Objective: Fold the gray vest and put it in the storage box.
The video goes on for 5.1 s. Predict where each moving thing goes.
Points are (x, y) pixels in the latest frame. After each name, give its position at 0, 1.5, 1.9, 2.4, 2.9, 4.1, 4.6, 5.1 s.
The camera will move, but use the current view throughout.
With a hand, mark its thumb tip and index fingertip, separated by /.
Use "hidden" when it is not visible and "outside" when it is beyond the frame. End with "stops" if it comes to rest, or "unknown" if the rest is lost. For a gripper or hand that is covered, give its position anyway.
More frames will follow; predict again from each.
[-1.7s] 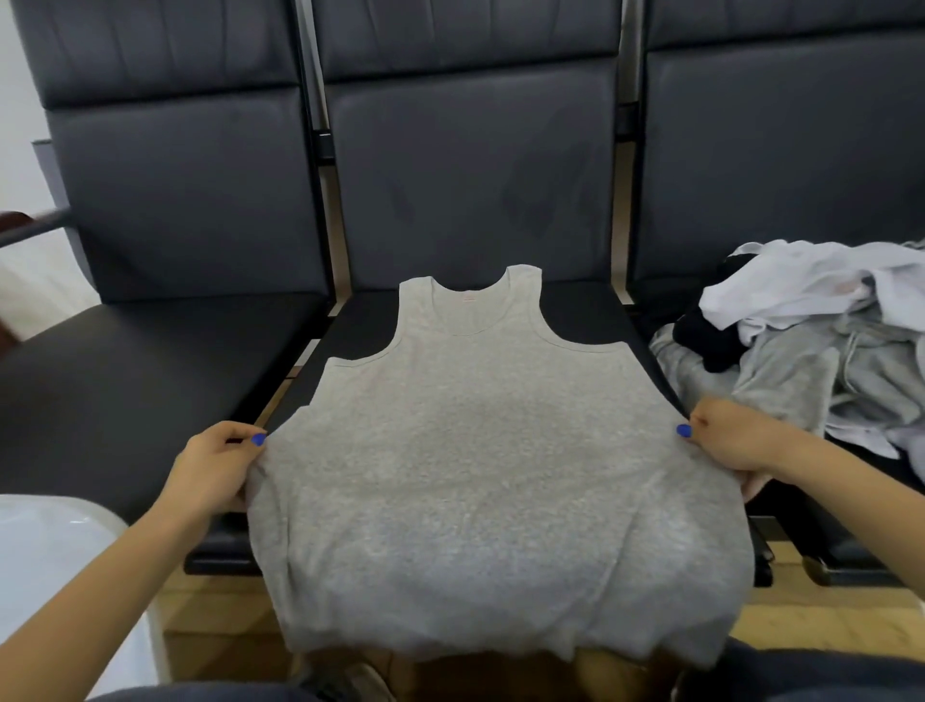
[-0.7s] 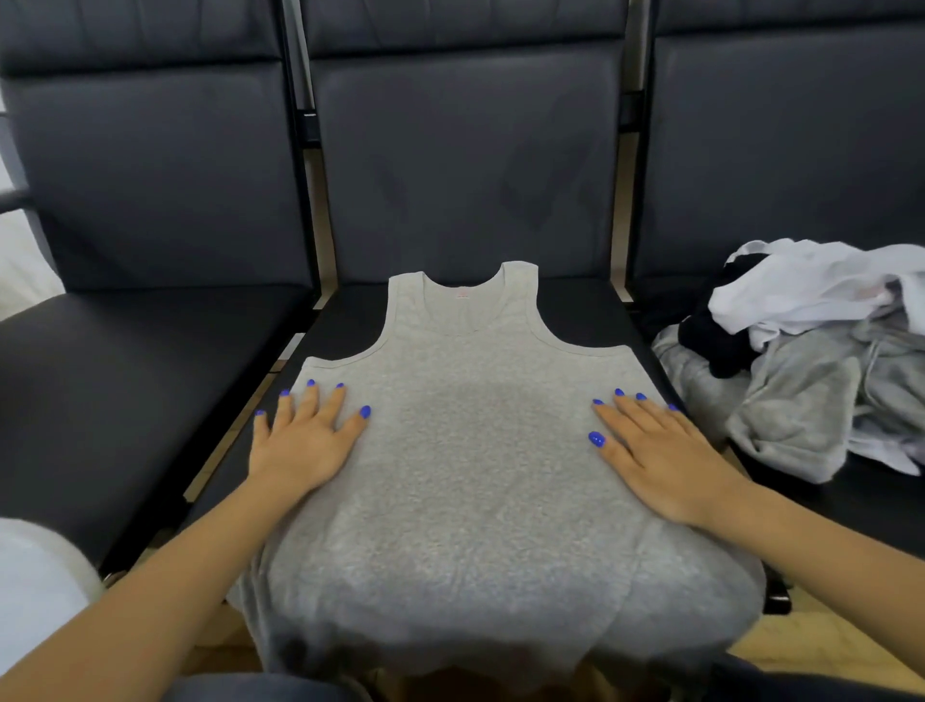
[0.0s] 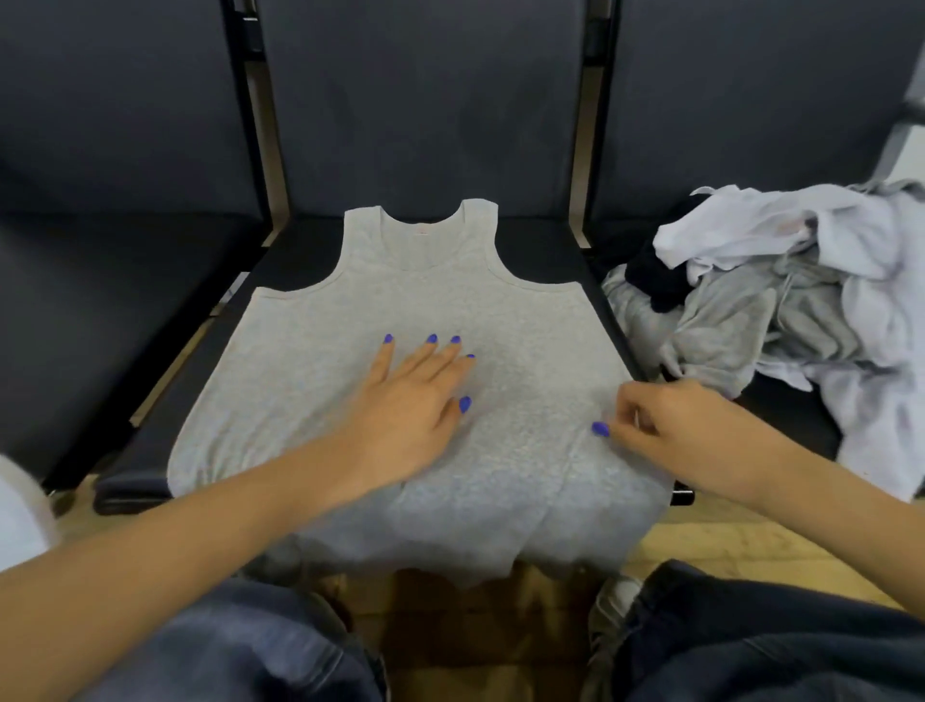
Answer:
gray vest: (426, 398) (422, 397) (415, 392) (415, 389) (421, 388) (451, 402) (462, 405) (462, 403)
left hand: (467, 395)/(469, 344) (452, 441)/(476, 393) (450, 463)/(449, 415) (441, 513)/(483, 422) (418, 520)/(491, 419) (182, 540)/(218, 532) (208, 504)/(222, 523) (170, 523)/(181, 533)
right hand: (594, 424)/(626, 431) (691, 502)/(736, 492) (653, 490)/(683, 519) (675, 505)/(700, 527) (732, 501)/(762, 516) (380, 410)/(384, 363) (371, 415)/(379, 375) (373, 416)/(379, 377)

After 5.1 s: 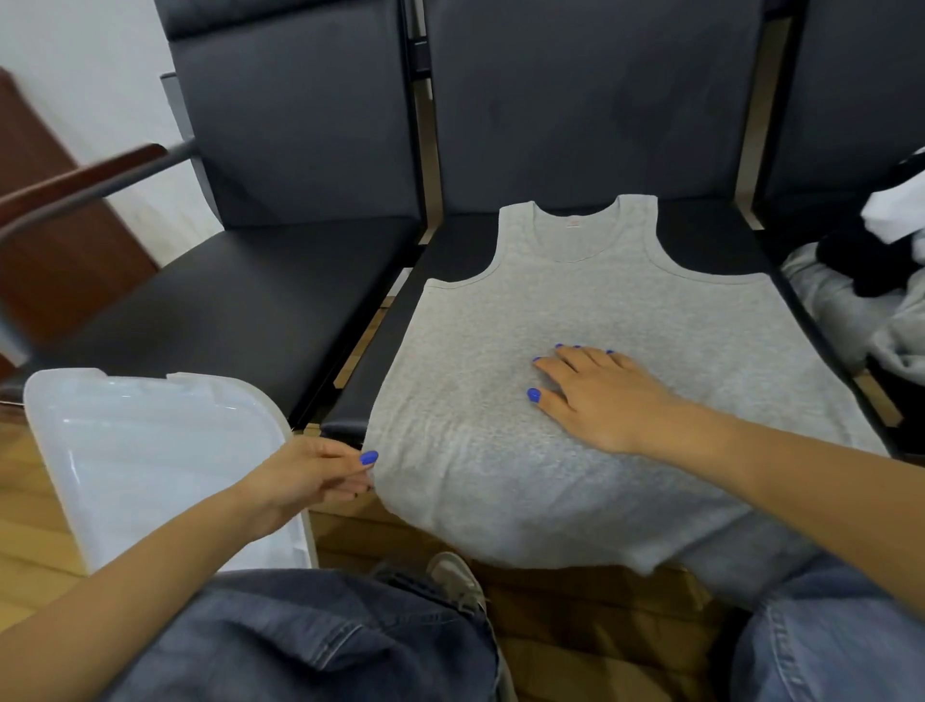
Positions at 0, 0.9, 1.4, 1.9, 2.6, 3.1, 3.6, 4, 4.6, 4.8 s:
gray vest: (600, 394) (595, 392) (572, 391) (572, 391) (572, 391) (572, 361) (577, 311) (591, 418) stops
left hand: (369, 462)/(377, 471) (347, 432)/(353, 452) (471, 371)/(469, 353) (469, 344)/(436, 314) (535, 237)/(522, 217) (499, 189)/(485, 194) (464, 59)/(470, 69) (472, 361)/(461, 355) (466, 380)/(463, 401) (438, 311)/(438, 301)
right hand: (533, 389)/(534, 355) (540, 385)/(536, 353) (624, 341)/(636, 310) (714, 335)/(731, 292) (634, 238)/(643, 229) (623, 210)/(634, 201) (723, 97)/(727, 95) (740, 393)/(773, 399) (739, 480)/(747, 496) (696, 343)/(693, 358)

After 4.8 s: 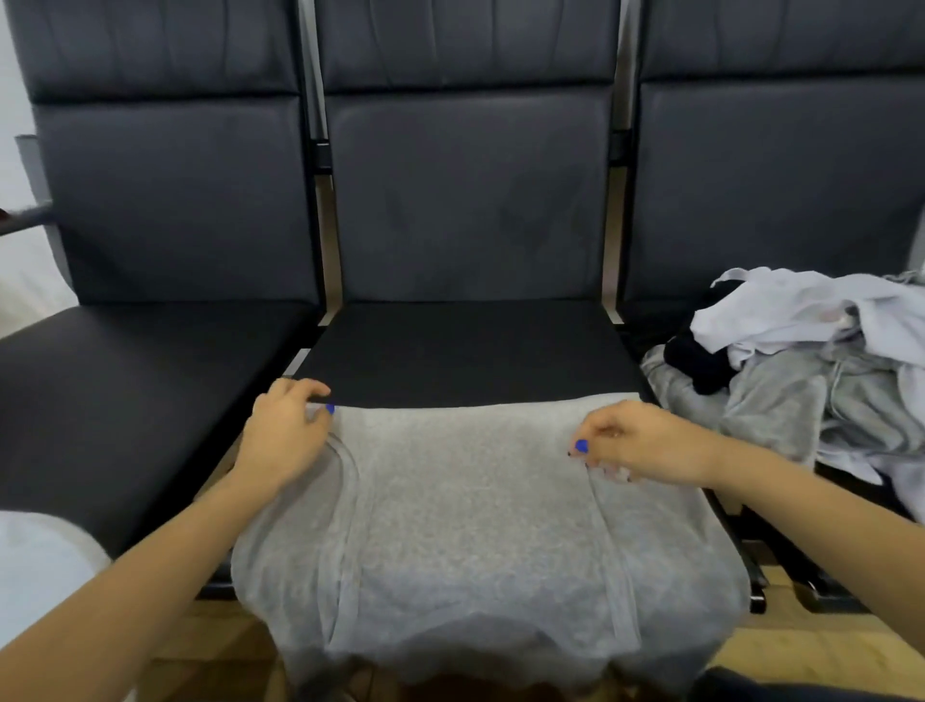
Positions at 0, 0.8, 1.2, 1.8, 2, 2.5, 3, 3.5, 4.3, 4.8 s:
gray vest: (484, 528) (480, 510) (486, 519) (475, 454) (468, 404) (467, 373) (471, 430) (476, 436) (483, 439) (511, 453)
left hand: (326, 410)/(327, 398) (329, 424)/(314, 425) (334, 467)/(309, 463) (284, 322)/(282, 321) (288, 250)/(291, 250) (283, 246)/(282, 234) (269, 448)/(284, 430) (236, 445)/(254, 444) (534, 487)/(534, 438) (503, 402)/(510, 373)
right hand: (574, 445)/(572, 460) (616, 413)/(630, 412) (660, 417)/(635, 407) (655, 291)/(654, 287) (636, 242)/(640, 238) (638, 239)/(643, 232) (667, 432)/(676, 434) (687, 436)/(678, 466) (667, 434)/(678, 435) (672, 326)/(667, 329)

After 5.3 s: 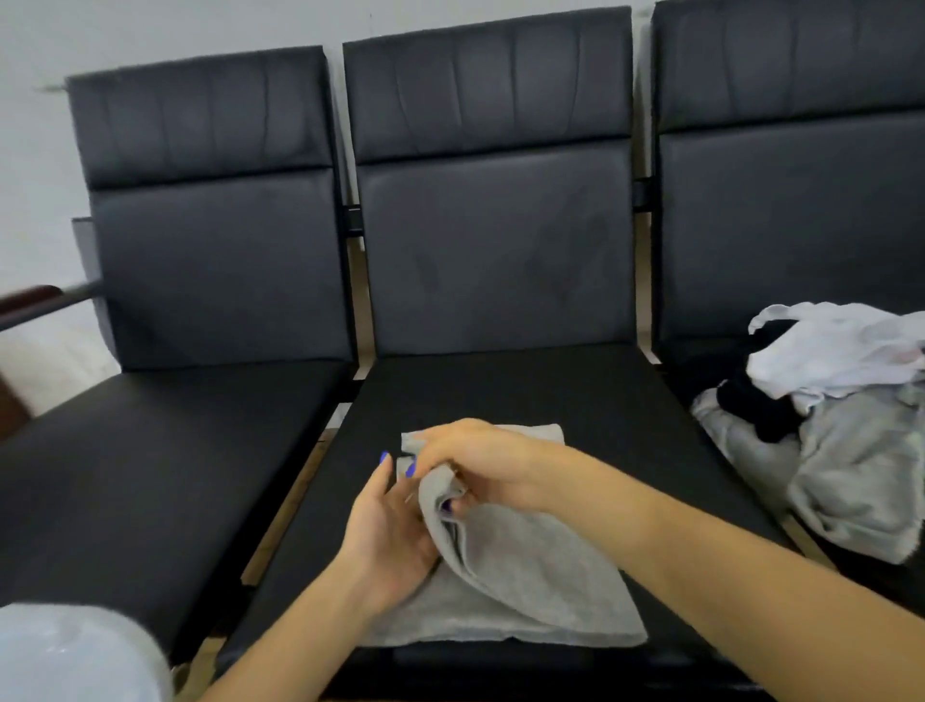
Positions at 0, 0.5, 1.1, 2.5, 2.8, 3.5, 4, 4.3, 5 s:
gray vest: (506, 557) (495, 534) (495, 534) (316, 508) outside hidden hidden outside outside
left hand: (393, 452)/(453, 466) (366, 465)/(365, 451) (391, 496)/(381, 464) unknown
right hand: (409, 476)/(391, 473) (423, 521)/(388, 497) (409, 677)/(361, 600) (401, 403)/(357, 395) (126, 516)/(20, 588) outside outside outside outside

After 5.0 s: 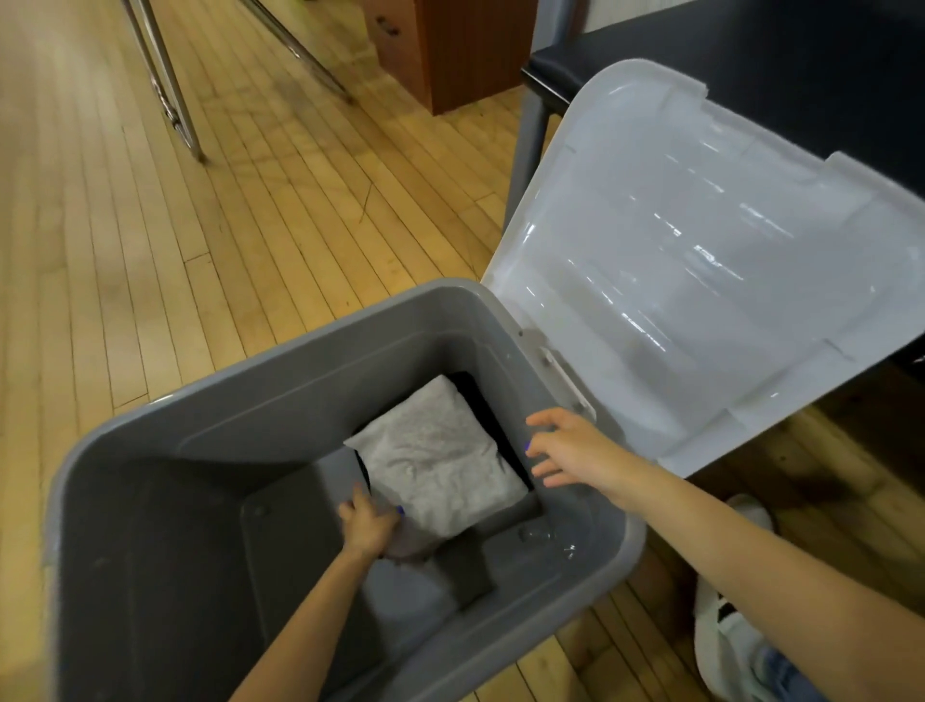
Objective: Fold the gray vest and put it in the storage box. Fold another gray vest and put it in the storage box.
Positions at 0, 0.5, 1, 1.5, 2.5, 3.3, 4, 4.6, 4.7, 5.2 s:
gray vest: (438, 463) (456, 451) (456, 451) hidden hidden hidden hidden hidden hidden hidden
left hand: (401, 513)/(372, 492) (494, 444)/(474, 385) (526, 440)/(504, 399) outside outside unknown
right hand: (528, 446)/(521, 422) (547, 471)/(535, 419) (546, 474)/(529, 402) outside unknown

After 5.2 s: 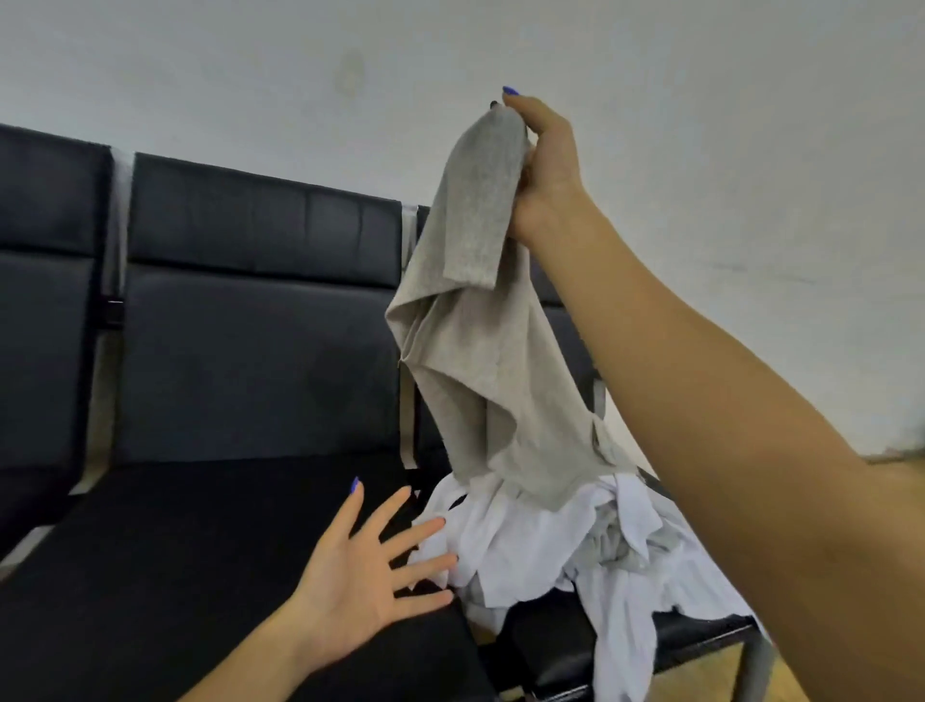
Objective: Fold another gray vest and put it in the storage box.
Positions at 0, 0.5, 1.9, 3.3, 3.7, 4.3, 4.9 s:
gray vest: (484, 340) (372, 542) (508, 519) (232, 597) (245, 597) (237, 619) (228, 613)
black garment: (568, 569) outside outside (483, 439) stops
left hand: (368, 481)/(415, 489) (302, 509)/(312, 495) (472, 595)/(476, 555) (23, 581)/(42, 574) (159, 580)/(174, 527) (381, 674)/(391, 660) (392, 674)/(356, 677)
right hand: (496, 110)/(499, 132) (310, 425)/(313, 433) outside (332, 619)/(332, 566) (266, 658)/(253, 662) (399, 614)/(432, 617) (354, 612)/(351, 616)

